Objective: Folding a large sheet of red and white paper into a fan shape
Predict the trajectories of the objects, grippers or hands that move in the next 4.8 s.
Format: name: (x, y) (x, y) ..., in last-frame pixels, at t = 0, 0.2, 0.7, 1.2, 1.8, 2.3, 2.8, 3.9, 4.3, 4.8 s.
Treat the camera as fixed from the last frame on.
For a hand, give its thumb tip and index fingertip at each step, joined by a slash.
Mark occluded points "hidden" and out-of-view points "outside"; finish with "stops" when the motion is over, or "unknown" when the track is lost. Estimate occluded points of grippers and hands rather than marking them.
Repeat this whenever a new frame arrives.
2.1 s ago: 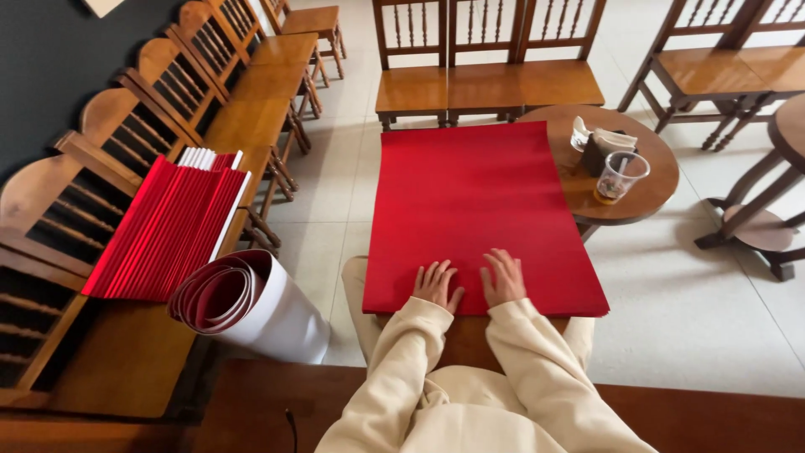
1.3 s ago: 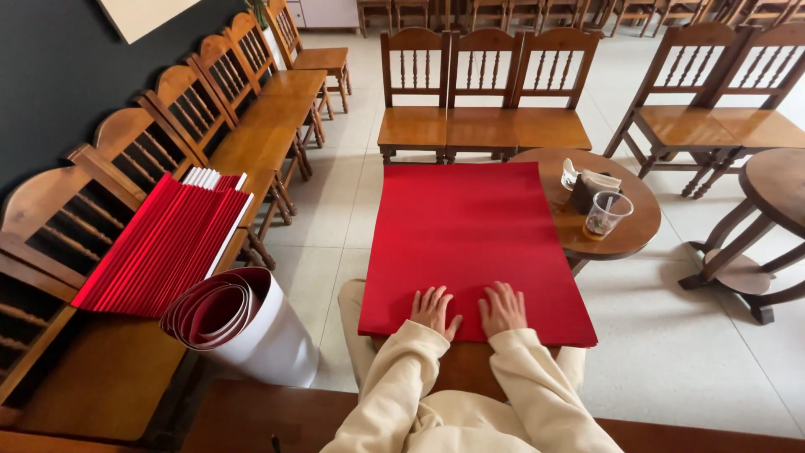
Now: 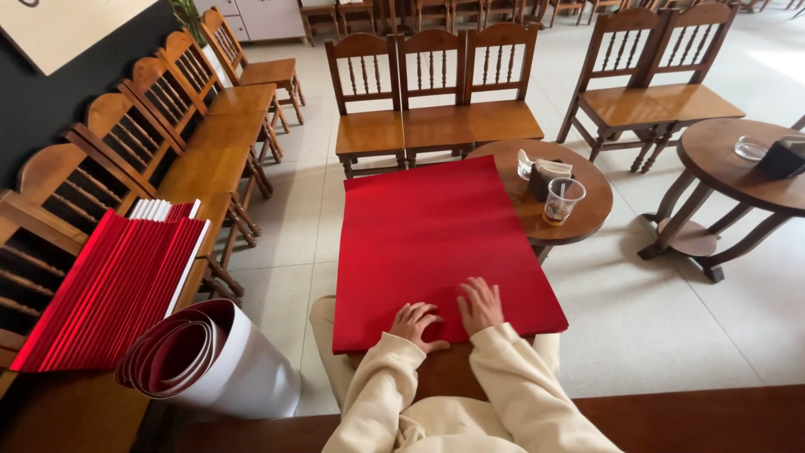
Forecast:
large red and white paper sheet: (438, 252) (437, 252) (441, 255) (436, 247) (427, 130) (421, 249) (418, 258) (402, 283) (400, 276) (407, 272)
left hand: (450, 346)/(441, 319) (450, 345)/(441, 325) (453, 349)/(447, 332) (447, 314)/(439, 315) (449, 326)/(441, 300) (408, 317)/(415, 302) (419, 323)/(420, 315) (419, 318)/(384, 290) (424, 315)/(412, 304) (422, 298)/(425, 288)
right hand: (459, 297)/(461, 283) (502, 288)/(509, 275) (466, 288)/(458, 282) (441, 309)/(448, 323) (479, 205)/(481, 178) (428, 312)/(414, 301) (465, 300)/(447, 289) (424, 315)/(420, 290) (430, 300)/(424, 288) (433, 300)/(427, 288)

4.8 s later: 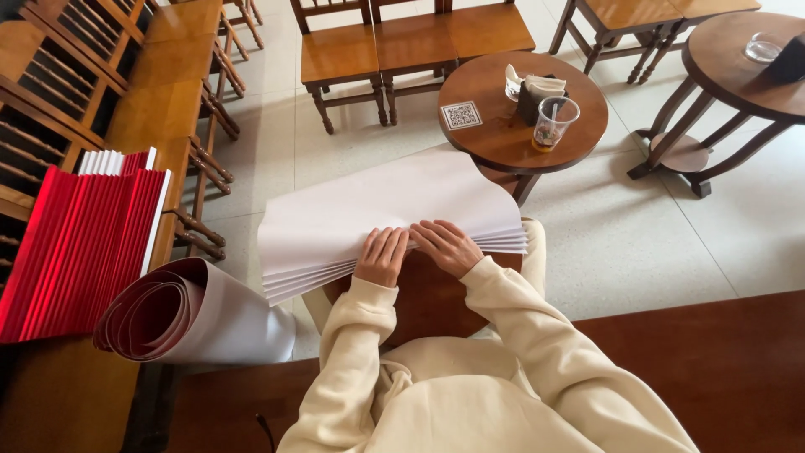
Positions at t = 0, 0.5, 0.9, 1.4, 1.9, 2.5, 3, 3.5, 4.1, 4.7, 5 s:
left hand: (405, 243)/(408, 232) (407, 248)/(408, 239) (408, 247)/(409, 242) (407, 249)/(408, 245) (409, 253)/(412, 250) (410, 255)/(412, 250) (407, 260)/(407, 257) (407, 266)/(409, 264) (413, 268)/(413, 264) (404, 270)/(407, 263) (405, 262)/(408, 254)
right hand: (417, 245)/(410, 233) (420, 246)/(418, 238) (418, 246)/(417, 242) (419, 248)/(416, 245) (417, 252)/(414, 250) (419, 254)/(414, 254) (420, 257)/(418, 252) (419, 264)/(416, 263) (437, 264)/(429, 254) (445, 257)/(438, 252) (452, 255)/(443, 247)

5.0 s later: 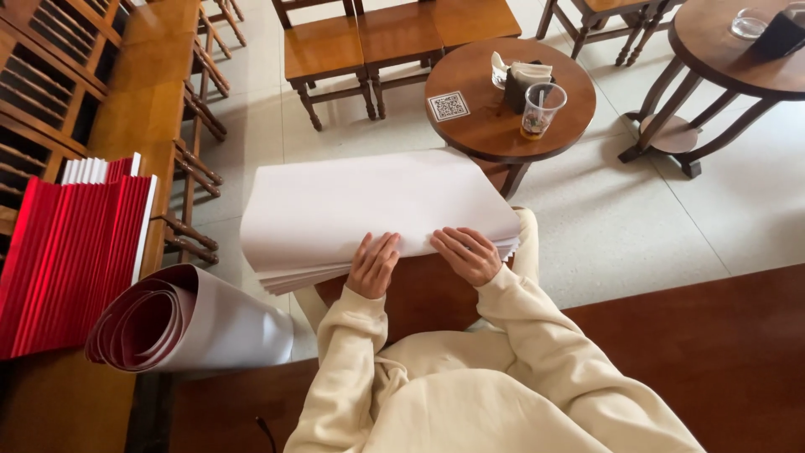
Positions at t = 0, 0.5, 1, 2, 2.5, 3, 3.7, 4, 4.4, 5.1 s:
left hand: (395, 260)/(398, 252) (397, 257)/(398, 252) (401, 259)/(401, 259) (411, 277)/(408, 274) (412, 273)/(408, 272) (413, 276)/(413, 273) (425, 275)/(426, 270) (430, 271)/(428, 269) (432, 271)/(433, 266) (441, 269)/(442, 265)
right hand: (443, 250)/(433, 243) (435, 252)/(429, 243) (431, 254)/(425, 251) (435, 265)/(430, 263) (425, 273)/(421, 274) (437, 273)/(428, 268) (442, 268)/(434, 266) (446, 271)/(436, 264) (454, 271)/(442, 263) (466, 268)/(451, 258)

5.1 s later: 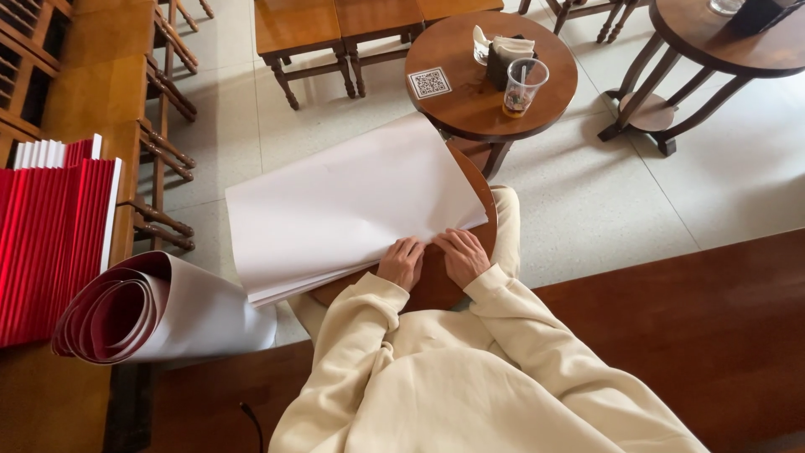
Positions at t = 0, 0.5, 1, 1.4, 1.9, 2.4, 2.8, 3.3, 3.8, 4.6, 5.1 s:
left hand: (424, 251)/(424, 246) (430, 253)/(428, 245) (438, 249)/(438, 243) (448, 244)/(443, 243) (450, 243)/(447, 243) (448, 244)/(455, 233) (454, 245)/(454, 236) (454, 244)/(455, 235) (456, 244)/(461, 237) (452, 244)/(453, 239) (397, 259)/(391, 241)
right hand: (449, 249)/(434, 240) (456, 246)/(441, 237) (464, 242)/(452, 232) (461, 241)/(451, 234) (468, 243)/(457, 236) (474, 238)/(465, 228) (471, 240)/(463, 230) (475, 233)/(468, 221) (486, 235)/(477, 226) (476, 230)/(471, 227) (452, 216)/(463, 217)

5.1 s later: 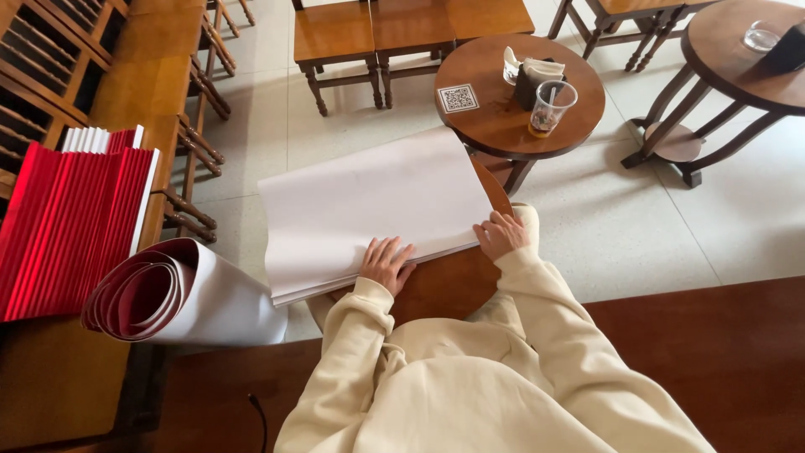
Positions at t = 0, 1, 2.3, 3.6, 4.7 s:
large red and white paper sheet: (377, 211) (403, 206) (423, 193) stops
left hand: (417, 264)/(413, 246) (431, 262)/(429, 244) (406, 249)/(404, 238) (400, 246)/(401, 242) (388, 242)/(387, 230)
right hand: (474, 227)/(484, 229) (473, 215)/(477, 198) (449, 246)/(436, 245) (427, 253)/(421, 247) (421, 247)/(423, 238)

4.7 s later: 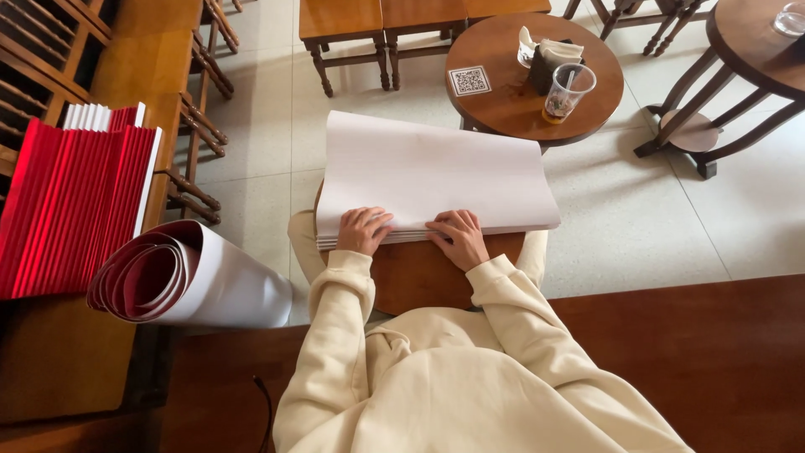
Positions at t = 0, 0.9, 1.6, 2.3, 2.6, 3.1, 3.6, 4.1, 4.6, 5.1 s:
large red and white paper sheet: (435, 179) (436, 182) (441, 177) (445, 176) (446, 177) (453, 176) (455, 175) (458, 174) stops
left hand: (393, 228)/(392, 216) (399, 230)/(401, 217) (426, 225)/(426, 218) (422, 221)/(420, 214) (424, 225)/(424, 218) (413, 218)/(412, 209) (419, 220)/(419, 216) (404, 219)/(401, 210) (410, 220)/(407, 216) (400, 222)/(397, 219)
right hand: (427, 234)/(428, 226) (431, 226)/(426, 222) (438, 223)/(435, 219) (442, 222)/(439, 220) (437, 222)/(432, 219) (446, 216)/(444, 215) (426, 219)/(425, 218) (428, 219)/(427, 217) (418, 220)/(414, 219) (404, 223)/(402, 220)

